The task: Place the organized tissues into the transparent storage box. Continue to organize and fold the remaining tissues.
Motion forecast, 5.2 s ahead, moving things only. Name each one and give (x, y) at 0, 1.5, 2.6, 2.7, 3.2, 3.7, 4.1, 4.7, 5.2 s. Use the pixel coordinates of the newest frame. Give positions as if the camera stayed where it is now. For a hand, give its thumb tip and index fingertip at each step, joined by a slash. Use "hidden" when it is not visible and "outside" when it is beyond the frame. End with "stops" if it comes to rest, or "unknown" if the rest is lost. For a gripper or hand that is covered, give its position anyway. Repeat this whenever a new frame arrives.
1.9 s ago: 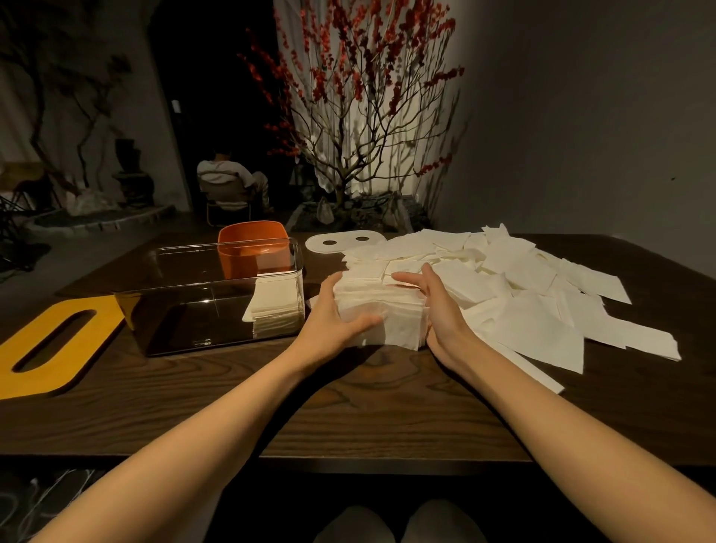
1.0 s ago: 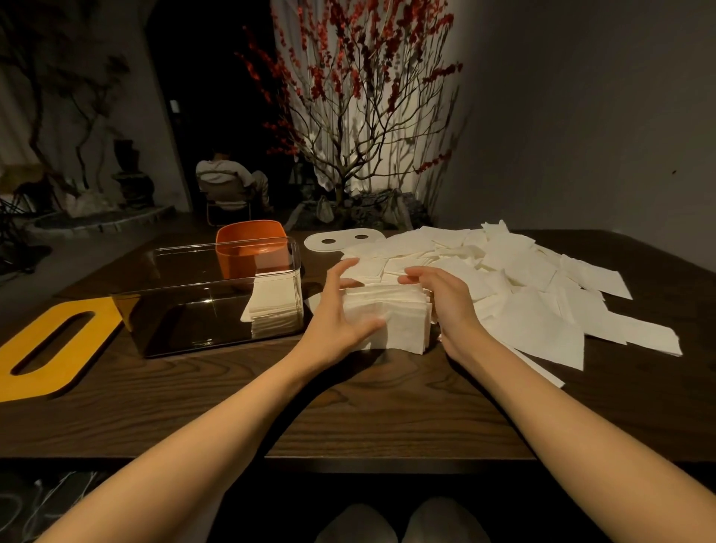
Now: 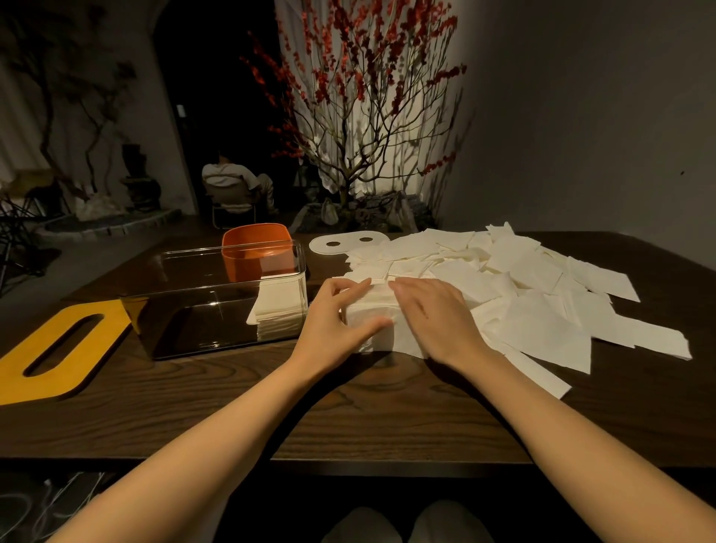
neat stack of folded white tissues: (387, 318) (388, 324) (391, 326) (391, 326) (391, 325) (388, 323) (390, 312) (321, 251) (272, 258)
left hand: (389, 315)/(370, 274) (393, 332)/(371, 259) (389, 319)/(373, 278) (387, 318)/(372, 278) (389, 320)/(366, 269) (390, 334)/(363, 289) (388, 299)/(385, 286) (320, 223)/(291, 243) (282, 235)/(257, 249)
right hand: (396, 285)/(386, 280) (395, 343)/(391, 300) (416, 286)/(393, 288) (423, 289)/(397, 288) (405, 283)/(393, 282) (389, 350)/(386, 296) (388, 286)/(390, 285) (340, 224)/(340, 241) (295, 231)/(300, 259)

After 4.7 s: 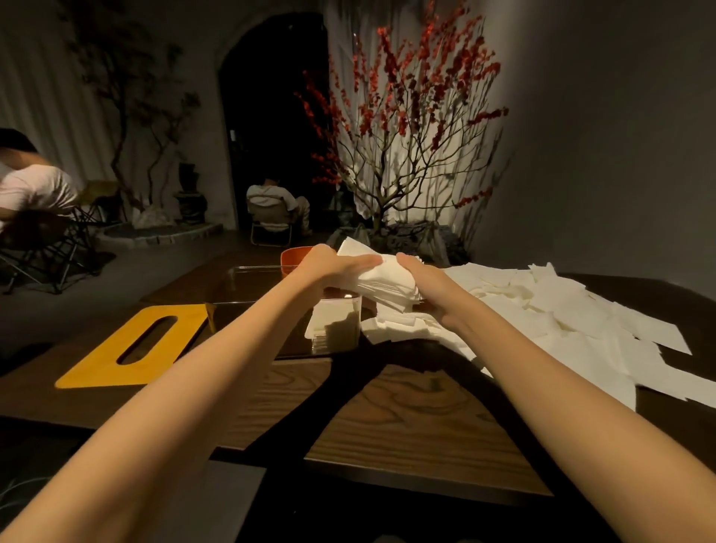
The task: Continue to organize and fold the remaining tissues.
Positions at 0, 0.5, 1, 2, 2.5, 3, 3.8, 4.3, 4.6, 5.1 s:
neat stack of folded white tissues: (378, 277) (333, 279) (335, 292) stops
loose bundle of white tissues: hidden hidden hidden hidden hidden (435, 306) (415, 310) (412, 301) (425, 285) (443, 291)
left hand: (378, 252)/(348, 267) (339, 259)/(312, 270) (334, 274)/(320, 277) (329, 260)/(321, 262) (404, 264)/(402, 275) (428, 289)/(427, 295) (390, 273)/(399, 286) (382, 275)/(391, 280) (378, 260)/(410, 271) (393, 256)/(426, 280)
right hand: (395, 254)/(390, 268) (352, 257)/(354, 282) (361, 282)/(361, 293) (367, 275)/(363, 289) (423, 268)/(413, 274) (453, 297)/(445, 299) (423, 326)/(408, 293) (418, 296)/(408, 295) (442, 278)/(448, 296) (460, 277)/(447, 278)

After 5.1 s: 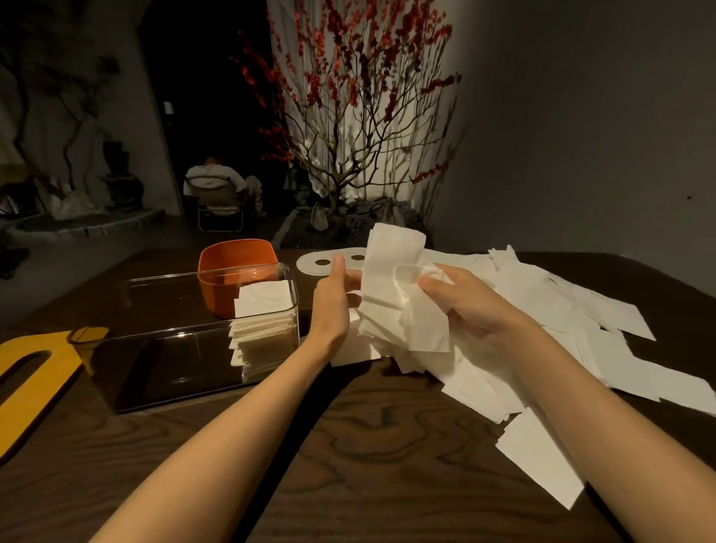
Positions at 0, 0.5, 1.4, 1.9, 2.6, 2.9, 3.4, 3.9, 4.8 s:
loose bundle of white tissues: (397, 297) (408, 328) (407, 325) (411, 324) (410, 336) (409, 337) (380, 331) (349, 318) (378, 329)
left hand: (335, 255)/(377, 282) (383, 280)/(411, 282) (387, 270)/(431, 288) (389, 283)/(418, 296) (393, 274)/(434, 301) (394, 274)/(436, 301) (394, 295)/(413, 295) (357, 287)/(378, 285) (386, 299)/(407, 302)
right hand: (416, 278)/(401, 280) (409, 301)/(412, 294) (410, 292)/(402, 292) (421, 284)/(421, 273) (395, 299)/(385, 280) (400, 283)/(399, 285) (425, 300)/(413, 293) (395, 358)/(388, 301) (444, 328)/(442, 304)

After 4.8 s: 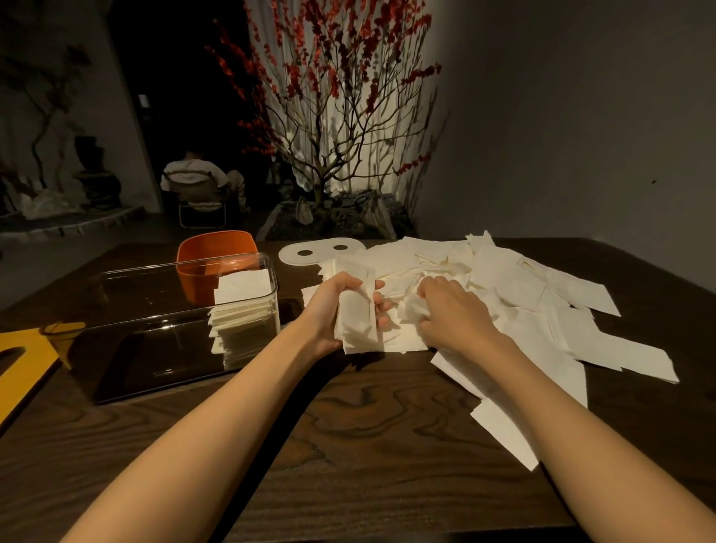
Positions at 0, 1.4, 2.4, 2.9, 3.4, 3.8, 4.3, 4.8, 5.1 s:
loose bundle of white tissues: (357, 313) (387, 325) (405, 321) (380, 311) (387, 312) (387, 315) stops
left hand: (364, 284)/(385, 287) (391, 283)/(402, 295) (427, 296)/(405, 275) (406, 276)/(412, 275) (378, 261)/(403, 277) (390, 273)/(400, 284) (399, 289)/(410, 292) (378, 274)/(395, 289) (378, 262)/(394, 286)
right hand: (422, 311)/(419, 288) (405, 278)/(389, 288) (405, 279)/(393, 279) (386, 297)/(384, 288) (398, 300)/(392, 293) (416, 294)/(398, 290) (407, 288)/(404, 302) (406, 289)/(414, 305) (406, 291)/(417, 305)

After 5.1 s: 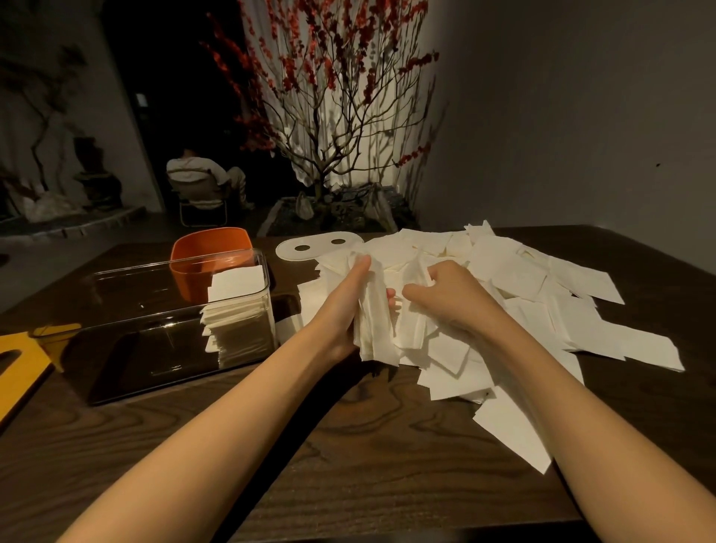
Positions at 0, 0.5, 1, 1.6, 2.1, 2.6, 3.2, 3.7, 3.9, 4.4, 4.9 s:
left hand: (373, 255)/(389, 279) (379, 290)/(413, 277) (395, 302)/(420, 284) (383, 293)/(409, 278) (388, 310)/(416, 289) (400, 316)/(419, 288) (390, 304)/(411, 288) (392, 324)/(407, 302) (399, 329)/(418, 291) (406, 330)/(417, 286) (383, 311)/(405, 288)
right hand: (401, 284)/(413, 298) (383, 294)/(389, 304) (380, 272)/(390, 296) (392, 291)/(387, 294) (373, 282)/(385, 292) (377, 280)/(390, 286) (402, 286)/(404, 297) (409, 277)/(405, 285) (402, 278)/(404, 291) (384, 300)/(396, 290) (396, 298)/(401, 293)

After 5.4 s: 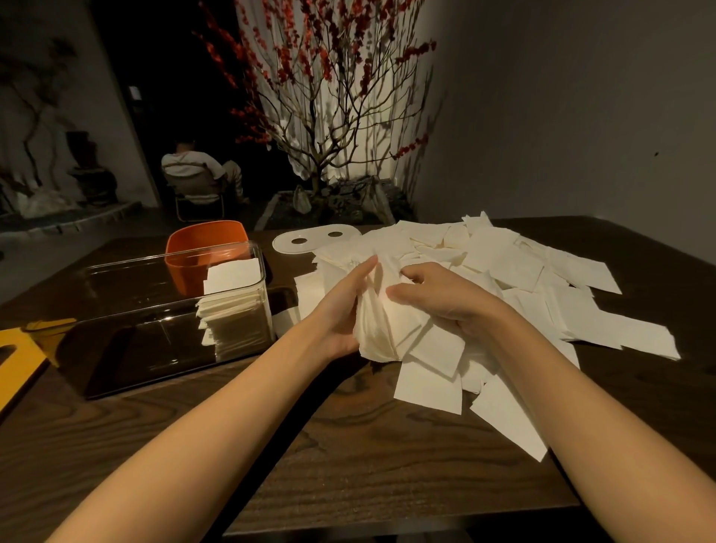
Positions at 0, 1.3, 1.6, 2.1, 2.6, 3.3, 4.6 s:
loose bundle of white tissues: (389, 313) (391, 328) (404, 341) (391, 328) (384, 323) (382, 328) (362, 297)
left hand: (387, 265)/(404, 279) (400, 267)/(419, 275) (418, 279)/(432, 292) (413, 309)/(418, 287) (379, 253)/(421, 281) (406, 278)/(419, 289) (369, 269)/(367, 268)
right hand: (387, 287)/(389, 298) (401, 224)/(392, 263) (385, 246)/(384, 272) (393, 272)/(391, 281) (390, 262)/(382, 261) (392, 272)/(386, 271) (392, 281)/(393, 256)

